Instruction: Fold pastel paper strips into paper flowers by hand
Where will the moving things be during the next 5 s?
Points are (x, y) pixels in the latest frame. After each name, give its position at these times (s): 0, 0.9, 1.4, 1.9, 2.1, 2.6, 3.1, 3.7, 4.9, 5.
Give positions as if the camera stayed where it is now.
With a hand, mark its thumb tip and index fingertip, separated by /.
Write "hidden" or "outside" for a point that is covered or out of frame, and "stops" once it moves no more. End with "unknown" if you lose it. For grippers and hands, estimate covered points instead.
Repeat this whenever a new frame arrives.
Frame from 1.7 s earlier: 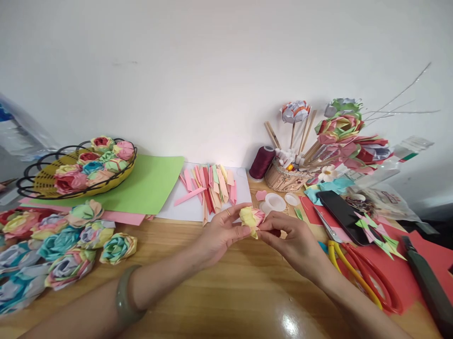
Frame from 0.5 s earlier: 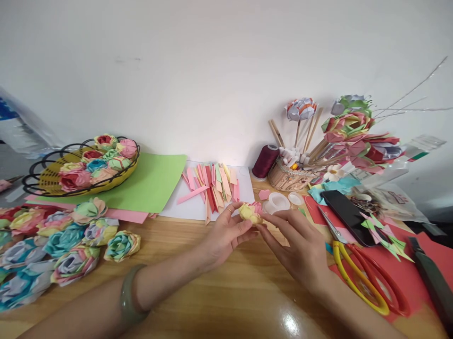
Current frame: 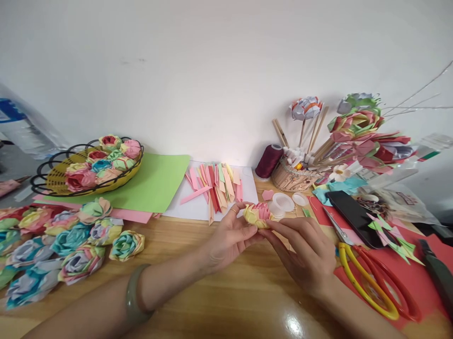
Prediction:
thin wooden toothpick: hidden (286, 233) (286, 232) (287, 233) (288, 235) hidden hidden hidden (292, 253) (292, 253)
left hand: (259, 227)/(252, 205) (261, 231)/(259, 196) (264, 231)/(258, 200) (263, 230)/(258, 200) (263, 231)/(259, 202) (265, 233)/(264, 204) (265, 234)/(262, 203) (264, 233)/(258, 204) (266, 238)/(260, 208) (267, 238)/(260, 208)
right hand: (268, 229)/(268, 221) (276, 228)/(272, 224) (274, 225)/(269, 223) (271, 225)/(268, 222) (272, 226)/(269, 226) (275, 227)/(270, 232) (275, 229)/(268, 231) (274, 226)/(270, 231) (271, 227)/(268, 237) (271, 227)/(270, 237)

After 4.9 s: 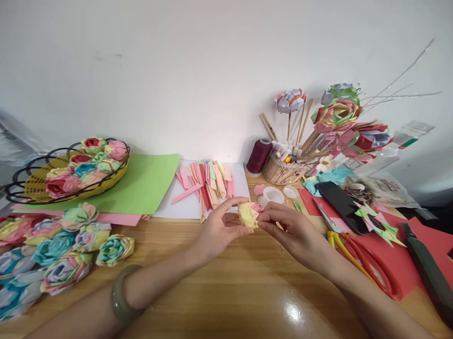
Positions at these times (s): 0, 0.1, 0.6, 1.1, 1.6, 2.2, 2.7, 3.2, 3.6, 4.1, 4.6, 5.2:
thin wooden toothpick: (280, 244) (281, 244) (280, 245) (280, 244) (281, 245) (275, 231) (261, 222) (254, 234) (264, 234) (277, 234) stops
left hand: (256, 232)/(249, 202) (256, 231)/(249, 202) (257, 236)/(252, 206) (256, 233)/(248, 204) (257, 235)/(249, 206) (255, 232)/(241, 203) (255, 231)/(238, 204) (256, 232)/(236, 202) (254, 229)/(235, 202) (245, 223)/(238, 205) (247, 226)/(242, 197) (256, 234)/(250, 196)
right hand: (260, 220)/(258, 231) (260, 220)/(259, 231) (257, 226)/(261, 234) (260, 221)/(259, 231) (257, 226)/(261, 232) (263, 223)/(259, 222) (265, 227)/(262, 226) (261, 238)/(257, 235) (261, 241)/(258, 240) (257, 225)/(255, 223) (257, 223)/(258, 228) (267, 215)/(265, 219)

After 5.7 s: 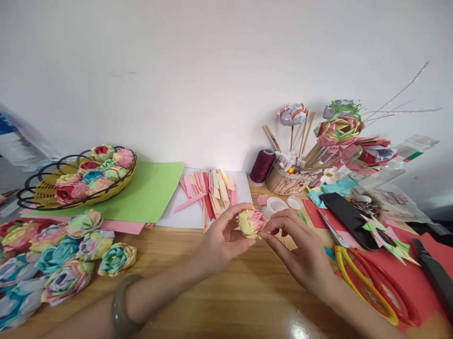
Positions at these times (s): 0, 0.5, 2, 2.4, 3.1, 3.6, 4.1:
yellow and pink paper flower: (251, 223) (252, 223) (254, 225) (253, 224) (255, 229) stops
thin wooden toothpick: (280, 241) (286, 258) hidden hidden (285, 260) stops
left hand: (256, 242)/(252, 208) (256, 242)/(251, 206) (257, 244)/(256, 209) (259, 242)/(255, 209) (261, 248)/(257, 212) (261, 252)/(259, 215) (261, 251)/(260, 215)
right hand: (266, 231)/(267, 236) (263, 230)/(266, 231) (271, 237)/(263, 239) (270, 233)/(263, 238) (265, 237)/(264, 245) (263, 241)/(266, 249) (265, 240)/(266, 251)

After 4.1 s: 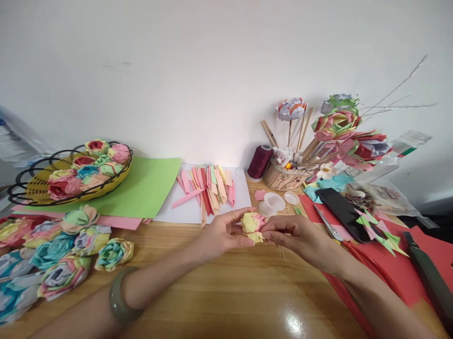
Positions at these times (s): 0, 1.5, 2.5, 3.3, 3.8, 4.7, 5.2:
yellow and pink paper flower: (253, 225) (250, 218) (251, 220) (249, 217) (246, 219) (245, 221) (247, 225)
left hand: (258, 244)/(258, 210) (256, 238)/(253, 202) (257, 240)/(255, 203) (255, 238)/(252, 202) (257, 239)/(246, 206) (251, 235)/(245, 207) (243, 232)/(248, 208)
right hand: (262, 234)/(263, 244) (259, 228)/(256, 234) (259, 230)/(260, 237) (266, 228)/(260, 224) (265, 241)/(256, 239) (264, 238)/(256, 235) (254, 233)/(257, 240)

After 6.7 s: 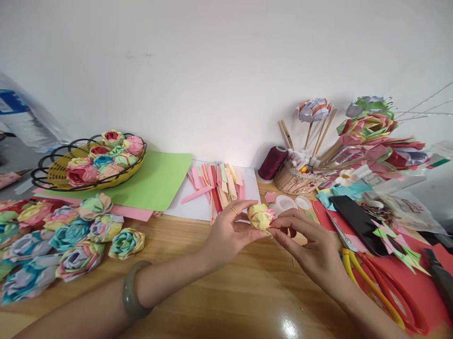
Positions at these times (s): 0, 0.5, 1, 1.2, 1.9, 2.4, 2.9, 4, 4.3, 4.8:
left hand: (267, 234)/(259, 204) (266, 234)/(261, 206) (266, 236)/(262, 208) (265, 234)/(260, 205) (263, 235)/(259, 203) (268, 239)/(265, 204) (267, 238)/(264, 205) (265, 234)/(261, 203) (268, 241)/(266, 207) (270, 242)/(268, 208)
right hand: (272, 229)/(270, 230) (272, 228)/(270, 234) (275, 230)/(273, 234) (275, 229)/(271, 232) (270, 226)/(269, 233) (275, 231)/(274, 234) (279, 229)/(273, 232) (276, 233)/(269, 231) (275, 236)/(269, 239) (276, 235)/(274, 240)

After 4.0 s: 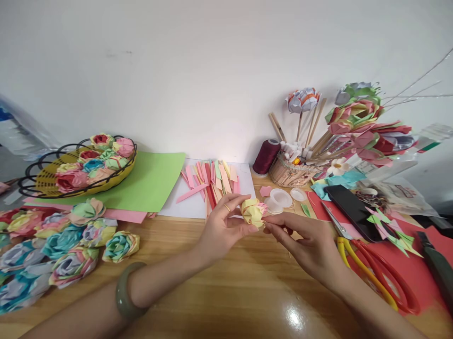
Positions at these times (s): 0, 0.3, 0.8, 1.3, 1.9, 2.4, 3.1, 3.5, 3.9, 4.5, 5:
yellow and pink paper flower: (254, 213) (257, 217) (257, 216) (258, 215) (258, 216) (257, 216) (256, 214) (258, 217) (256, 214) (259, 218) (260, 220)
left hand: (258, 228)/(254, 197) (261, 235)/(258, 201) (262, 235)/(260, 202) (261, 231)/(257, 201) (263, 236)/(260, 204) (262, 235)/(258, 202) (261, 231)/(256, 201) (264, 237)/(260, 204) (261, 230)/(255, 201) (264, 237)/(260, 205) (264, 240)/(264, 205)
right hand: (269, 226)/(262, 224) (268, 229)/(263, 233) (269, 228)/(267, 233) (272, 221)/(265, 230) (267, 227)/(265, 232) (269, 229)/(265, 231) (271, 225)/(265, 230) (267, 227)/(267, 232) (273, 225)/(263, 228) (268, 229)/(268, 235) (266, 231)/(271, 238)

